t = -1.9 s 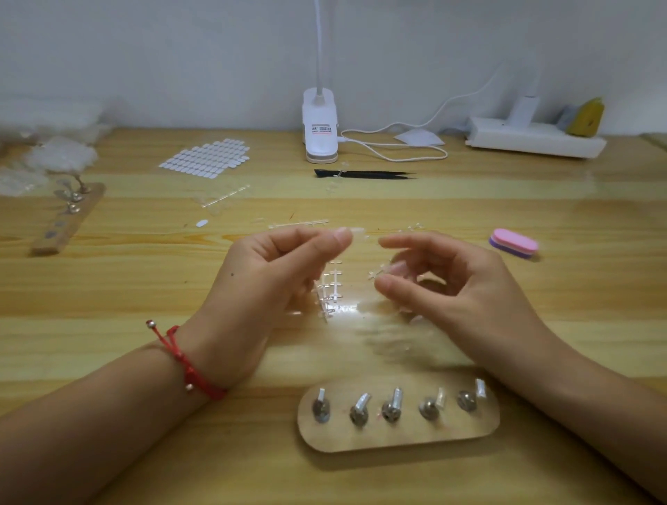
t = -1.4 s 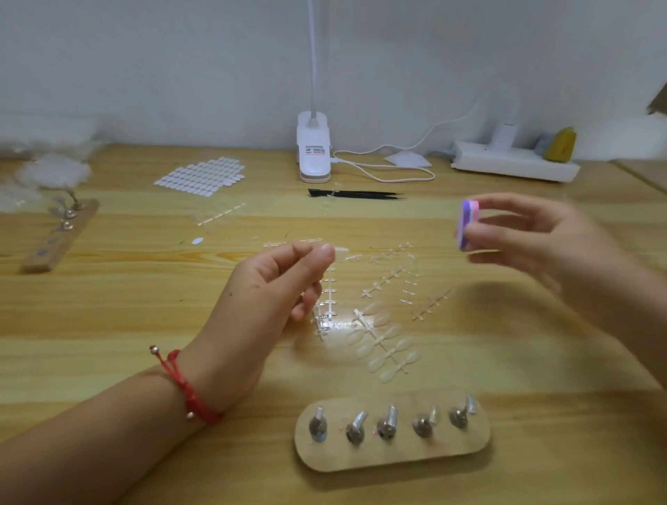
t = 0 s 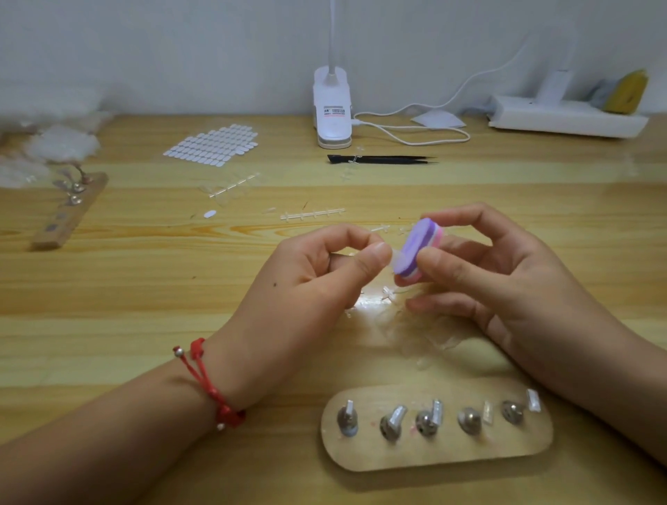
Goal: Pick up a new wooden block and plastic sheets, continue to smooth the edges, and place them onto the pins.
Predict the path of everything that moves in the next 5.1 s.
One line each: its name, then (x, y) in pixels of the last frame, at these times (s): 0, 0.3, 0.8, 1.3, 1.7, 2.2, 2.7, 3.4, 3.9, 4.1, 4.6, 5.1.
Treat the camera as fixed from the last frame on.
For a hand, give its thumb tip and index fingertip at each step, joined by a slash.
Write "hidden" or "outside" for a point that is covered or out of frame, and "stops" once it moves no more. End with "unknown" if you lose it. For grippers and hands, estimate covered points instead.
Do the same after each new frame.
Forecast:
purple and pink nail buffer: (417, 249) (406, 264) (413, 259) (412, 264) (423, 248) (423, 249) (420, 253) (418, 256) (420, 256) (412, 269) (415, 271) (419, 273)
clear false nail tip: (397, 257) (390, 246) (395, 252) (390, 245) (406, 263) (407, 262) (408, 262) (406, 269) (406, 270) (398, 261) (403, 268) (412, 276)
left hand: (389, 244)/(390, 263) (387, 239)/(387, 257) (391, 243)/(388, 263) (387, 240)/(385, 258) (396, 250)/(394, 268) (398, 253)/(395, 270) (402, 253)/(402, 273) (401, 256)/(396, 277) (402, 259)/(394, 282) (396, 253)/(393, 274) (404, 258)/(394, 283) (422, 266)/(401, 291)
right hand: (429, 269)/(421, 229) (413, 285)/(408, 243) (424, 272)/(408, 233) (416, 281)/(406, 237) (428, 262)/(412, 223) (421, 260)/(413, 225) (428, 262)/(404, 228) (417, 269)/(400, 228) (419, 271)/(405, 231) (411, 284)/(400, 240) (427, 266)/(389, 237) (425, 267)/(391, 241)

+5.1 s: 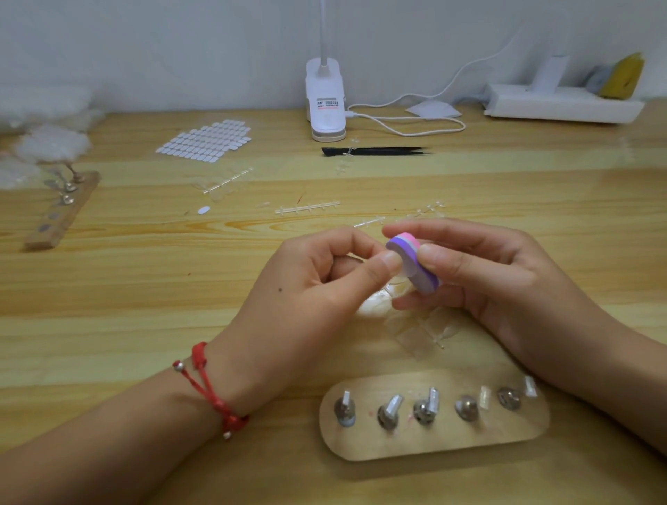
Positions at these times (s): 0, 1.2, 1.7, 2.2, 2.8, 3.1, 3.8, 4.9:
purple and pink nail buffer: (413, 262) (409, 260) (407, 259) (406, 267) (411, 252) (410, 260) (407, 253) (398, 269)
clear false nail tip: (406, 267) (397, 253) (398, 253) (397, 243) (394, 258) (390, 254) (389, 251) (388, 247)
left hand: (417, 256)/(396, 281) (391, 242)/(387, 268) (396, 244)/(388, 274) (391, 238)/(392, 261) (384, 246)/(387, 276) (385, 245)/(383, 277) (387, 235)/(381, 271) (387, 232)/(380, 271)
right hand: (420, 257)/(385, 232) (425, 259)/(404, 239) (428, 256)/(408, 237) (422, 264)/(402, 245) (417, 263)/(421, 237) (423, 261)/(416, 241) (414, 266)/(423, 236) (406, 281)/(414, 247)

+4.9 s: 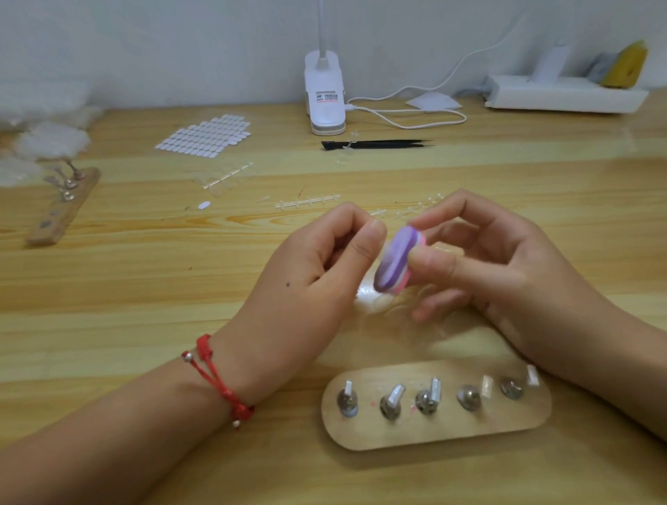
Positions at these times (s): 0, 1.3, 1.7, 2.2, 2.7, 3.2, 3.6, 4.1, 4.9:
purple and pink nail buffer: (398, 259) (408, 277) (408, 252) (411, 231) (412, 235) (412, 230) (412, 231) (404, 262) (404, 276)
clear false nail tip: (389, 237) (383, 232) (394, 231) (397, 227) (399, 239) (397, 241) (398, 247) (392, 245) (365, 212)
left hand: (388, 222)/(381, 262) (392, 214)/(371, 262) (392, 218)/(386, 249) (404, 224)/(399, 234) (398, 232)/(392, 261) (396, 232)/(386, 261) (397, 237)/(383, 268) (395, 241)/(377, 273) (380, 207)/(374, 233)
right hand: (407, 271)/(414, 237) (398, 276)/(388, 250) (427, 234)/(404, 219) (439, 228)/(419, 209) (438, 231)/(417, 212) (441, 229)/(423, 211) (441, 230)/(426, 214) (418, 254)/(409, 230) (423, 270)/(414, 251)

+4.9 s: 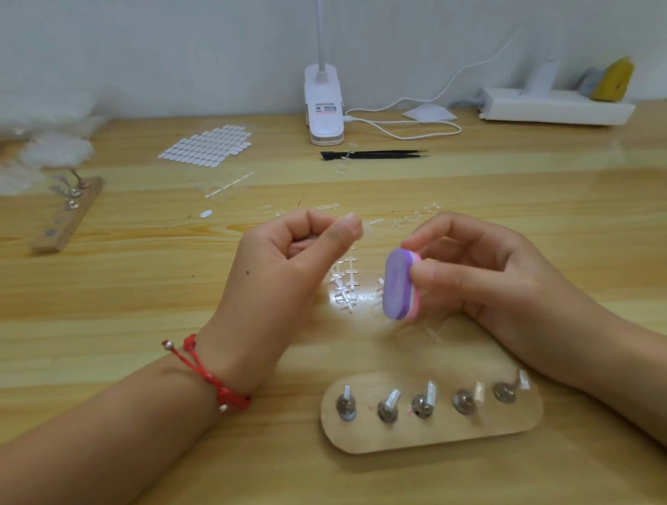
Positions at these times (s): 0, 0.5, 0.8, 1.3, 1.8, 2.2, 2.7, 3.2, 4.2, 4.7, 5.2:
purple and pink nail buffer: (400, 284) (463, 252) (463, 255) (458, 262) (513, 302) (458, 477) (590, 475) outside (511, 326) (513, 325) (568, 258)
wooden block with five metal pins: (431, 408) (431, 408) (431, 408) (431, 408) (431, 408) outside (484, 482) (527, 457) (417, 360) (417, 353) (417, 353)
clear false nail tip: (363, 223) (406, 250) (402, 263) (369, 304) (334, 276) (315, 267) (317, 265) (353, 316) (352, 348) stops
left hand: (377, 218)/(371, 242) (414, 256)/(415, 255) (425, 279)/(394, 251) (387, 340)/(381, 290) (346, 302)/(340, 273) (329, 291)/(325, 262) (331, 285)/(327, 260) (365, 352)/(360, 307) (375, 378)/(365, 336) (364, 374)/(358, 336) (337, 368)/(374, 300)
right hand: (419, 278)/(409, 260) (409, 255)/(408, 267) (409, 253)/(418, 288) (402, 267)/(391, 289) (448, 450)/(437, 321) (428, 467)/(404, 477) unknown

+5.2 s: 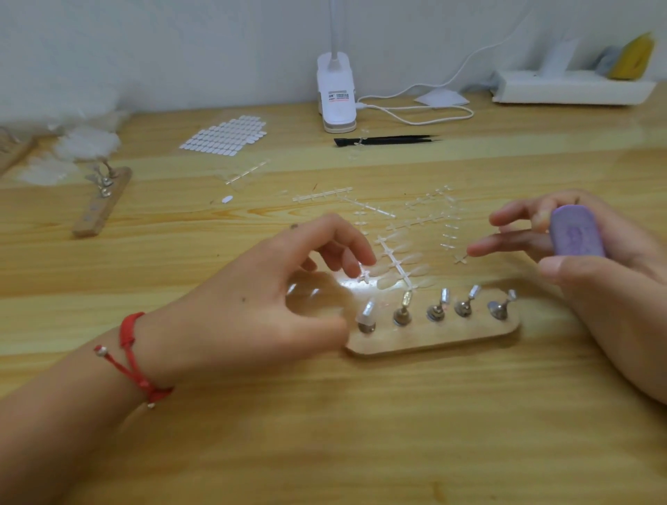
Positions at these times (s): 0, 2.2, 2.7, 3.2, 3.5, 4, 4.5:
purple and pink nail buffer: (576, 232) (505, 188) (506, 190) (510, 191) (489, 205) (488, 203) (483, 204)
clear plastic sheet of nail tips: (397, 263) (456, 213) (455, 214) (452, 210) (426, 229) stops
right hand: outside (430, 206)/(464, 190) (431, 210)/(470, 197) (432, 214)/(481, 200) (419, 240)/(460, 218) (420, 243)/(467, 217) (416, 234)/(465, 221)

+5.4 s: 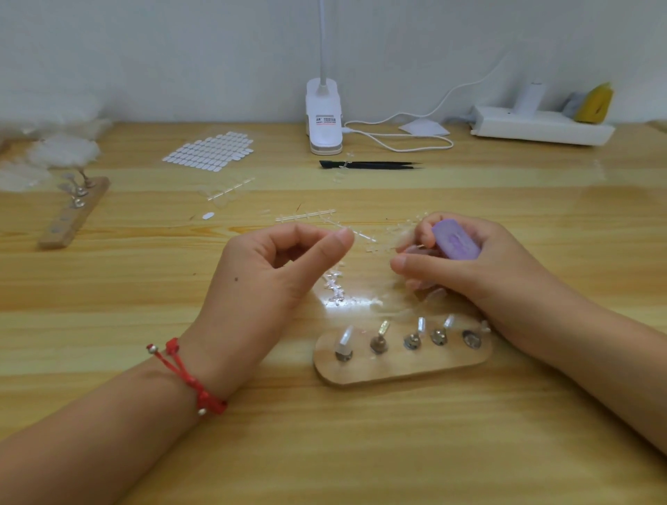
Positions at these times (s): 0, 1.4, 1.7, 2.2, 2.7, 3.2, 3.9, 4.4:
purple and pink nail buffer: (455, 239) (403, 245) (403, 253) (406, 250) (406, 252) (405, 252) (398, 247) (395, 249)
clear plastic sheet of nail tips: (414, 262) (394, 291) stops
clear false nail tip: (354, 233) (393, 247) (389, 244) (395, 250) (390, 245) (400, 257) (390, 238) (390, 242)
left hand: (357, 234)/(358, 250) (386, 240)/(389, 258) (383, 238)/(387, 258) (391, 242)/(394, 260) (391, 242)/(394, 256) (398, 249)/(398, 261) (383, 233)/(386, 246) (385, 236)/(388, 252)
right hand: (385, 262)/(425, 252) (417, 239)/(392, 224) (413, 242)/(388, 228) (414, 237)/(381, 222) (415, 238)/(384, 227) (412, 237)/(380, 230) (414, 234)/(392, 224) (413, 235)/(393, 225)

